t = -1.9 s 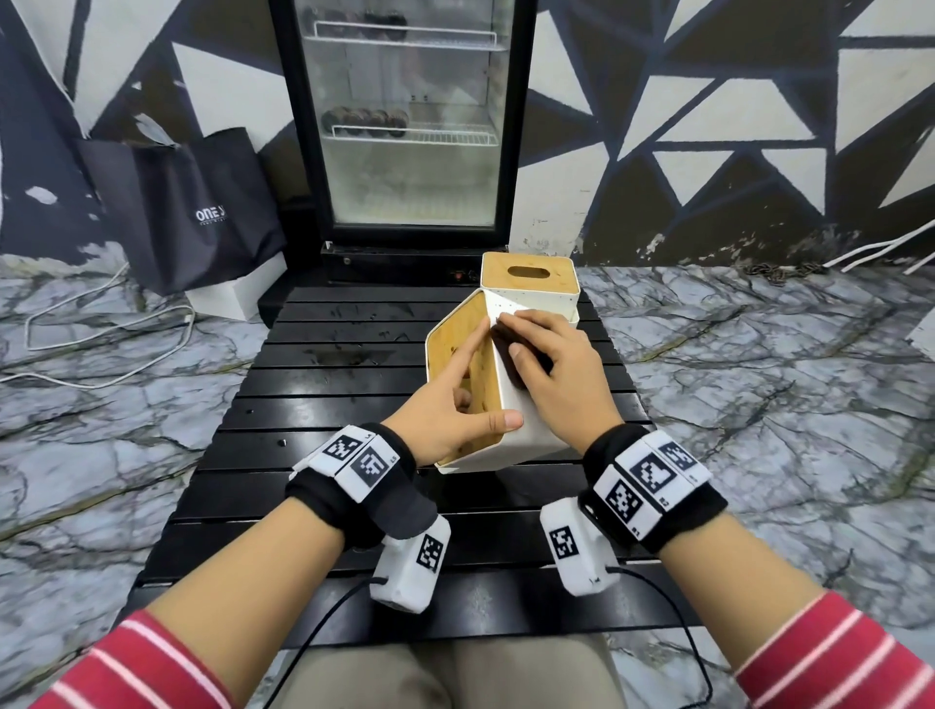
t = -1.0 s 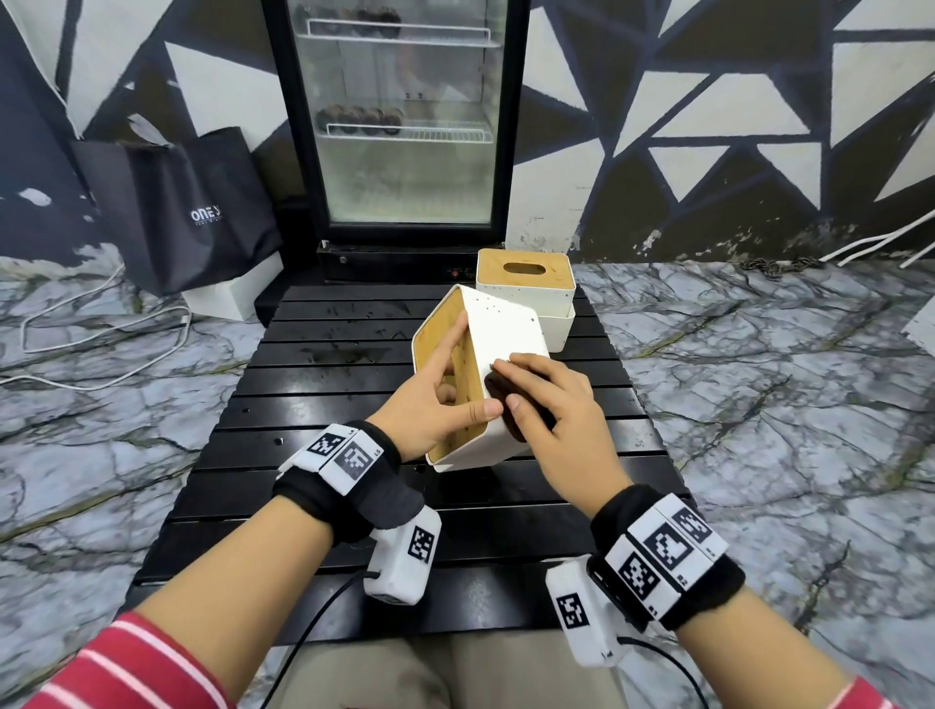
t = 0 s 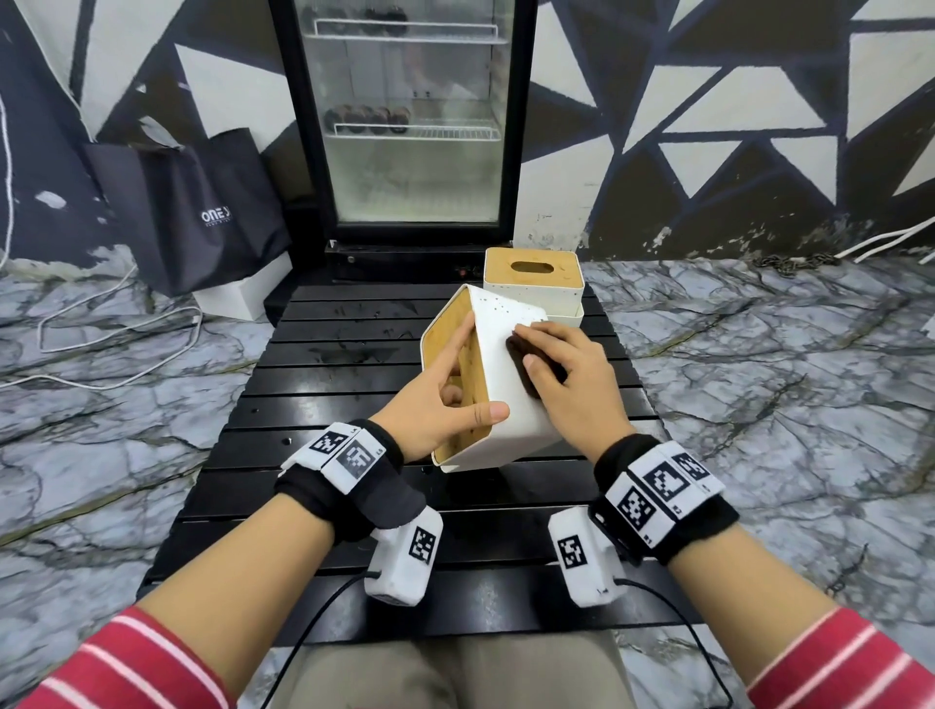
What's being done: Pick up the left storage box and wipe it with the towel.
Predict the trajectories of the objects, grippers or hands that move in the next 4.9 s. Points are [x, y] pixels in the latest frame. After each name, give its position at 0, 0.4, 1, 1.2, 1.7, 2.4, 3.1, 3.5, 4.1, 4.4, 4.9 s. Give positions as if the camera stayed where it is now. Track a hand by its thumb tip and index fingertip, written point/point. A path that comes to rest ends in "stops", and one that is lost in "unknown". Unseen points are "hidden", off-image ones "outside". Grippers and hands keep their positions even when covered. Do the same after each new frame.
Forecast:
white storage box with wooden lid: [491, 380] [483, 376] [497, 383] [499, 382] [504, 384] [506, 380] [511, 382] [503, 378] [485, 381] stops
dark brown towel: [530, 360] [519, 391] [527, 352] [540, 342] [536, 321] [536, 322] [527, 312] [543, 322] [535, 387] [516, 376] [499, 386]
left hand: [507, 411]/[475, 309] [499, 365]/[464, 294] [510, 381]/[476, 300] [508, 381]/[476, 300] [515, 382]/[489, 299] [518, 382]/[495, 300] [525, 382]/[498, 301] [513, 383]/[488, 300] [499, 373]/[465, 301] [484, 365]/[461, 300] [470, 358]/[461, 302]
right hand: [528, 359]/[513, 328] [522, 390]/[505, 355] [531, 353]/[519, 316] [539, 336]/[529, 300] [532, 318]/[526, 281] [534, 314]/[525, 283] [525, 307]/[514, 272] [544, 320]/[536, 284] [535, 384]/[528, 345] [520, 375]/[509, 336] [503, 385]/[492, 344]

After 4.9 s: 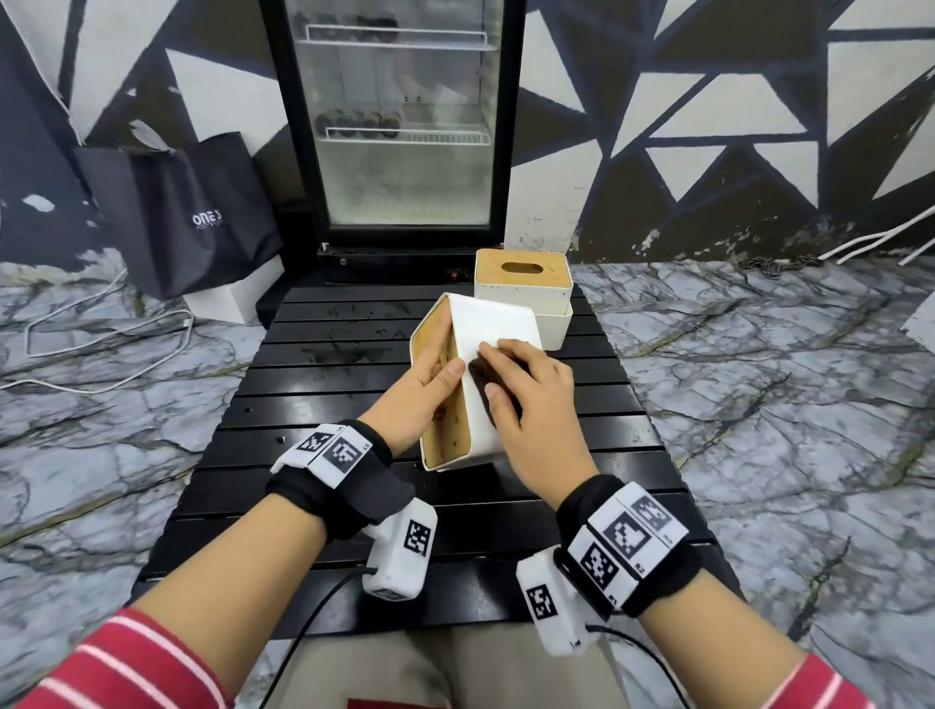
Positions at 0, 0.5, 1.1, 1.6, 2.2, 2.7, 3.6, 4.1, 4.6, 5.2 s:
white storage box with wooden lid: [476, 383] [488, 387] [497, 386] [502, 400] [505, 428] [503, 417] [495, 396] stops
dark brown towel: [489, 384] [505, 351] [510, 328] [547, 341] [576, 381] [571, 410] [548, 390] [539, 395] [530, 377] [528, 347]
left hand: [461, 358]/[452, 304] [484, 370]/[474, 309] [498, 371]/[487, 305] [490, 392]/[491, 329] [516, 392]/[512, 324] [522, 388]/[493, 325] [501, 400]/[475, 319] [506, 400]/[481, 319] [518, 407]/[487, 320] [528, 412]/[505, 322]
right hand: [492, 383]/[482, 344] [507, 354]/[497, 317] [512, 327]/[500, 289] [549, 332]/[528, 307] [571, 373]/[548, 341] [568, 403]/[543, 375] [548, 381]/[532, 357] [536, 383]/[519, 355] [526, 370]/[511, 341] [527, 337]/[515, 311]

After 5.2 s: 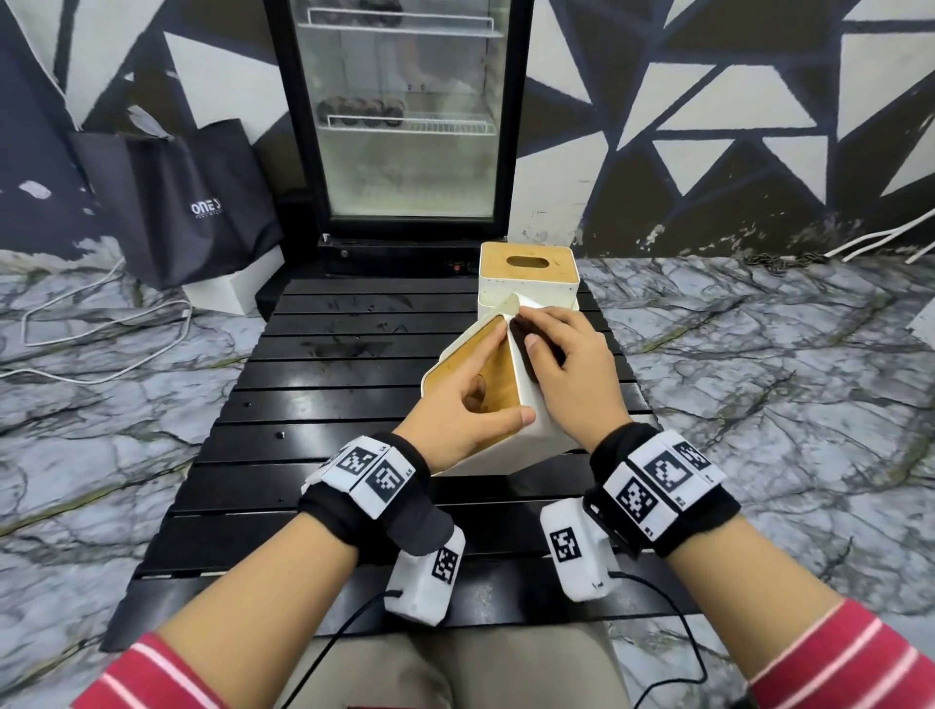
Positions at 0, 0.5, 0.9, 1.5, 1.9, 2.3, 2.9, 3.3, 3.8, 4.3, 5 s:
dark brown towel: [533, 345] [534, 342] [535, 384] [533, 396] [524, 375] [522, 364] [515, 381] [532, 416] [542, 385] [553, 365] [549, 326]
left hand: [534, 413]/[510, 319] [538, 413]/[512, 316] [525, 405]/[503, 318] [518, 402]/[499, 316] [527, 405]/[499, 319] [524, 408]/[504, 319] [505, 411]/[489, 316] [502, 398]/[481, 319] [507, 410]/[487, 327] [525, 413]/[499, 321] [528, 419]/[510, 324]
right hand: [533, 334]/[520, 307] [534, 338]/[521, 307] [536, 382]/[521, 347] [536, 388]/[521, 355] [526, 374]/[509, 341] [527, 359]/[511, 328] [518, 381]/[502, 345] [535, 406]/[519, 372] [542, 380]/[529, 346] [555, 356]/[544, 323] [547, 327]/[542, 292]

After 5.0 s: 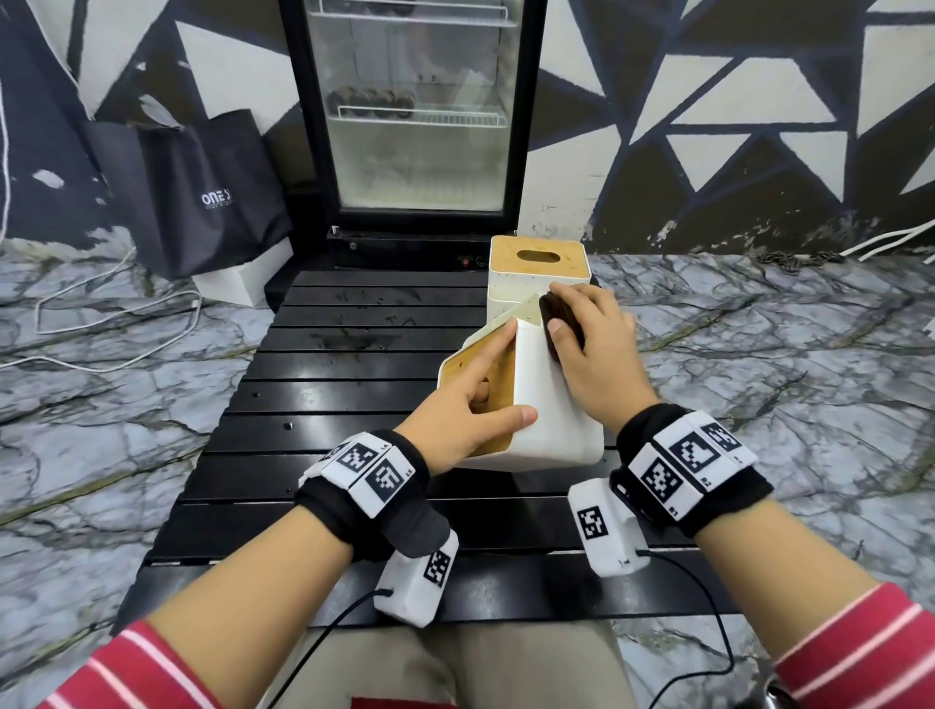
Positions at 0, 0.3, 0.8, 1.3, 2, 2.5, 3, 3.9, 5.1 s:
white storage box with wooden lid: [522, 390] [517, 391] [520, 390] [505, 391] [504, 387] [505, 390] [505, 390] [514, 395] [516, 429]
dark brown towel: [560, 319] [561, 317] [561, 315] [564, 354] [539, 373] [535, 373] [524, 392] [535, 334] [620, 359]
left hand: [537, 412]/[520, 316] [531, 413]/[514, 317] [531, 413]/[514, 319] [516, 403]/[495, 316] [516, 398]/[491, 315] [521, 403]/[494, 319] [520, 398]/[493, 315] [515, 418]/[494, 325] [493, 456]/[479, 343]
right hand: [558, 319]/[552, 284] [557, 316]/[551, 283] [557, 313]/[550, 280] [565, 356]/[561, 319] [545, 373]/[532, 335] [542, 376]/[521, 332] [536, 394]/[515, 347] [551, 329]/[527, 295] [625, 331]/[588, 312]

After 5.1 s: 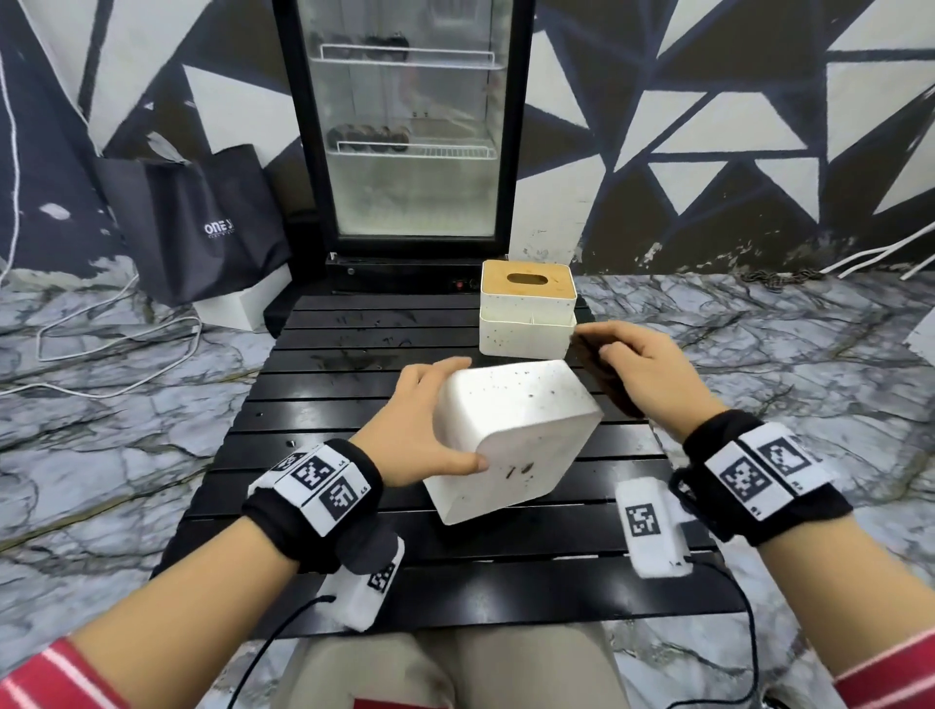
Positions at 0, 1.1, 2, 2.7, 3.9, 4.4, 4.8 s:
dark brown towel: [606, 373] [571, 377] [574, 391] [535, 386] [516, 401] [541, 370] [540, 416]
left hand: [490, 463]/[476, 359] [507, 451]/[501, 382] [501, 449]/[494, 381] [507, 454]/[496, 384] [507, 454]/[489, 384] [521, 446]/[512, 396] [521, 448]/[517, 384]
right hand: [610, 346]/[576, 329] [575, 374]/[560, 345] [575, 387]/[558, 357] [545, 391]/[530, 359] [527, 402]/[506, 375] [548, 369]/[521, 346] [543, 417]/[515, 391]

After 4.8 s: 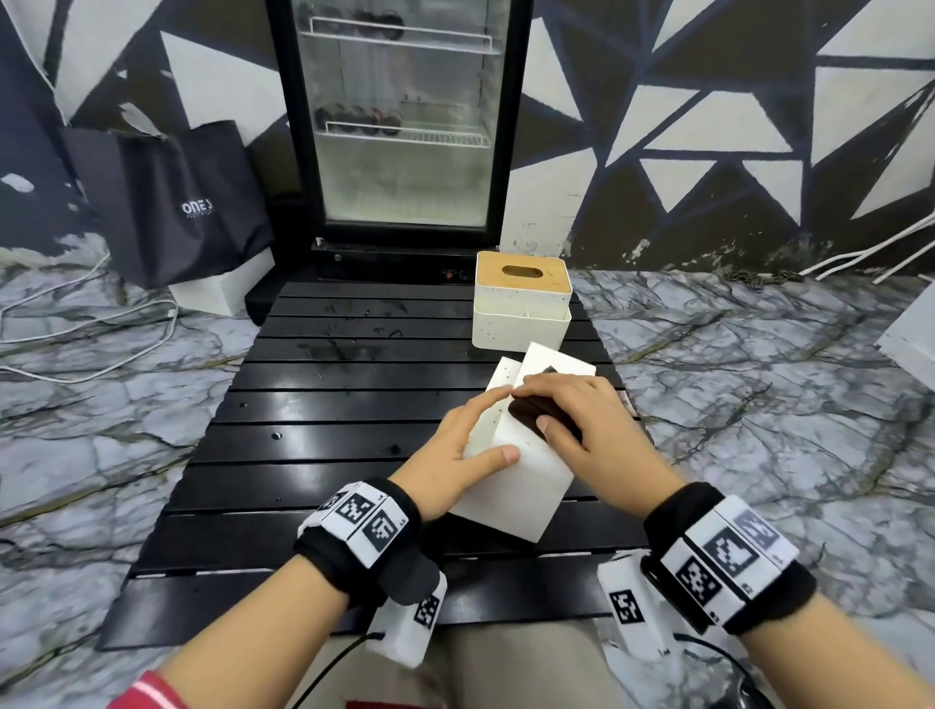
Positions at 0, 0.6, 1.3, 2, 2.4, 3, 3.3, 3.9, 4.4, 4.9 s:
dark brown towel: [539, 415] [542, 419] [517, 439] [541, 366] [528, 410] [531, 392] [537, 366] [562, 385] [552, 387] [568, 384]
left hand: [521, 448]/[515, 382] [523, 450]/[516, 383] [517, 454]/[513, 387] [517, 453]/[513, 388] [517, 456]/[514, 386] [516, 456]/[512, 389] [515, 454]/[511, 390] [500, 407]/[469, 350] [522, 432]/[484, 373] [516, 436]/[486, 371]
right hand: [543, 416]/[514, 388] [544, 418]/[510, 400] [527, 449]/[492, 421] [543, 362]/[516, 345] [537, 419]/[504, 392] [537, 389]/[508, 370] [540, 363]/[512, 349] [560, 385]/[544, 354] [554, 384]/[534, 356] [566, 383]/[543, 358]

